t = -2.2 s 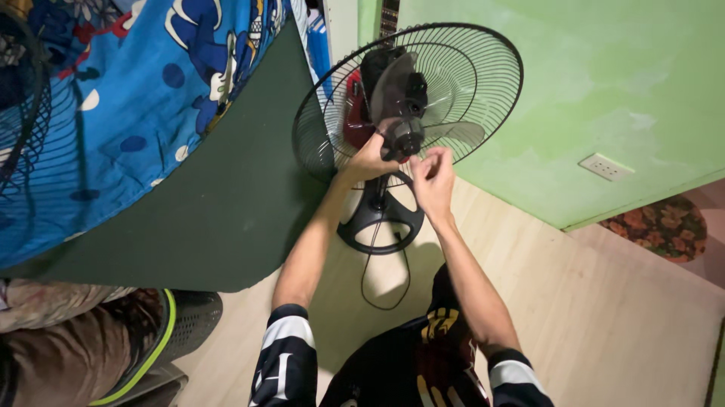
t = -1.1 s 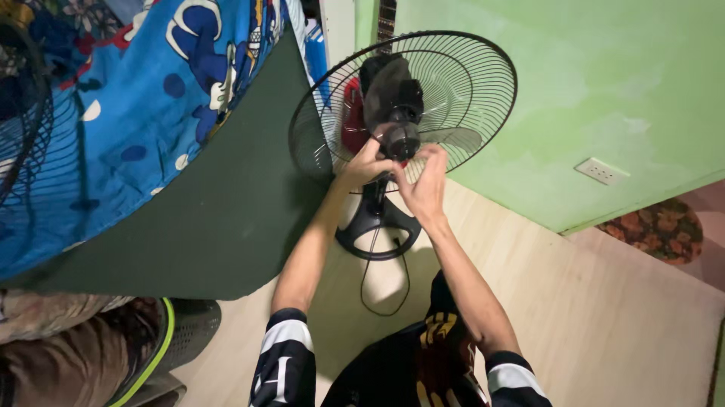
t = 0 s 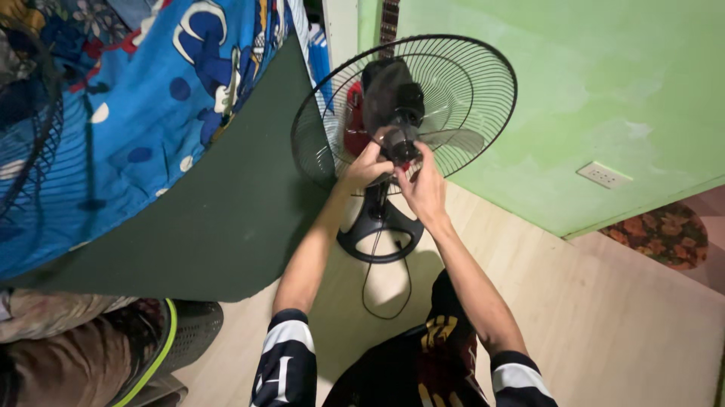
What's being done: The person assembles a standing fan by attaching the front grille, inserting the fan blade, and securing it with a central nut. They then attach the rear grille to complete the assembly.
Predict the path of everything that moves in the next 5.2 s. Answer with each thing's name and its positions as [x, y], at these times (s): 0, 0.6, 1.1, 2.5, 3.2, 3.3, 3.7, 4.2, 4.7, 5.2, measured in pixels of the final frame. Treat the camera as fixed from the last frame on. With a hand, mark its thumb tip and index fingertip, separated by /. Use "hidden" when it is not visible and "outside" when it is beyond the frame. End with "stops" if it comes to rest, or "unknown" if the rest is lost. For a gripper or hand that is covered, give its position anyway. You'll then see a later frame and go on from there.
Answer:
left hand: [391, 167]/[398, 132] [392, 141]/[395, 133] [394, 140]/[397, 132] [399, 139]/[400, 133] stops
right hand: [398, 170]/[418, 145] [408, 151]/[396, 170] [410, 150]/[400, 172] [412, 150]/[397, 168] [398, 165]/[415, 166] [397, 166]/[419, 168] [415, 149]/[400, 171] [414, 152]/[407, 177] [402, 164]/[421, 169] [401, 163]/[421, 165]

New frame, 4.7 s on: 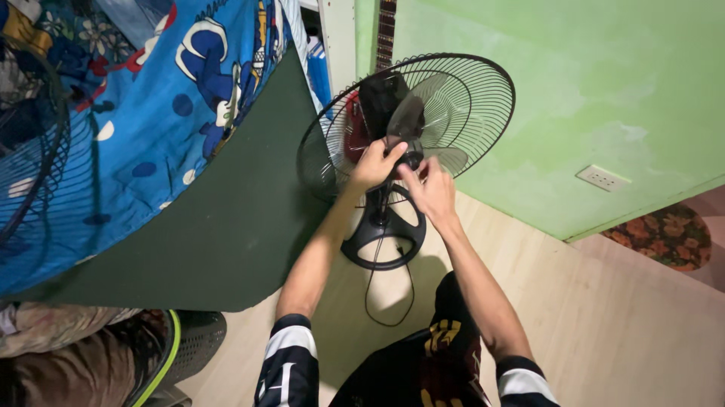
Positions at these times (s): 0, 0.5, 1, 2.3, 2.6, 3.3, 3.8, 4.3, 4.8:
black blade nut: [411, 159] [412, 161] [407, 163] [253, 189] hidden hidden hidden hidden hidden
translucent fan blade: [410, 142] [409, 143] [407, 144] [392, 144] stops
black wire front grille: [29, 141] [29, 141] [29, 141] [29, 141] [29, 141] outside hidden outside [469, 76]
left hand: [403, 146]/[403, 143] [402, 146]/[402, 144] [401, 147]/[402, 145] outside outside outside unknown
right hand: [403, 168]/[422, 172] [401, 166]/[421, 168] [409, 156]/[400, 177] outside/[10, 150] outside outside unknown

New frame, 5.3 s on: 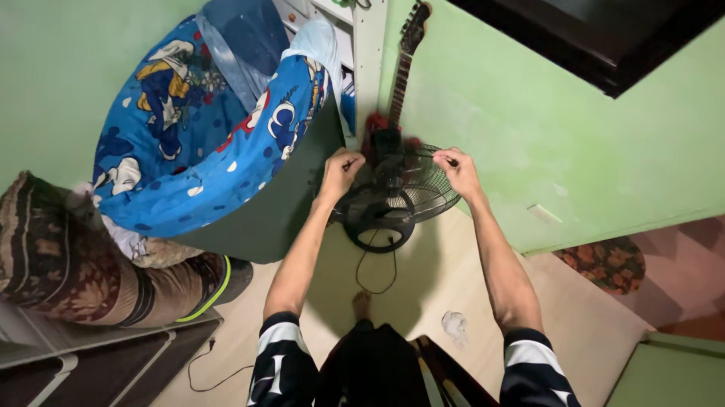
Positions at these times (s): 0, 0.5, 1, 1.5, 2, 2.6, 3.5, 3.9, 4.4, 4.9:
black wire front grille: [397, 189] [398, 178] [398, 179] [398, 176] [397, 179] [379, 186] [381, 199] stops
left hand: [361, 161]/[361, 159] [359, 157]/[358, 154] [361, 161]/[361, 159] [362, 162]/[359, 161] [368, 161]/[368, 152] [304, 182]/[294, 173] [302, 199]/[305, 198] [311, 202]/[305, 195] [313, 203]/[312, 193] [311, 197]/[310, 190]
right hand: [436, 160]/[435, 157] [431, 155]/[432, 150] [432, 150]/[431, 146] [431, 153]/[431, 149] [441, 157]/[436, 149] [460, 174]/[461, 167] [456, 183]/[454, 176] [463, 186]/[464, 177] [464, 192]/[466, 182] [462, 192]/[462, 185]

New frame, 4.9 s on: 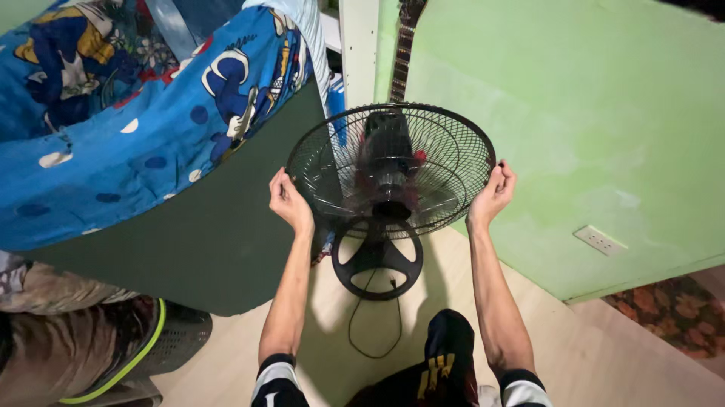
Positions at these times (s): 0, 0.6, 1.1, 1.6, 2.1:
left hand: [286, 177]/[286, 170] [287, 184]/[288, 176] [327, 235]/[333, 225] [335, 234]/[333, 231] [333, 239]/[333, 235]
right hand: [500, 170]/[499, 163] [508, 172]/[496, 160] [436, 222]/[426, 217] [437, 221]/[428, 216] [436, 222]/[433, 217]

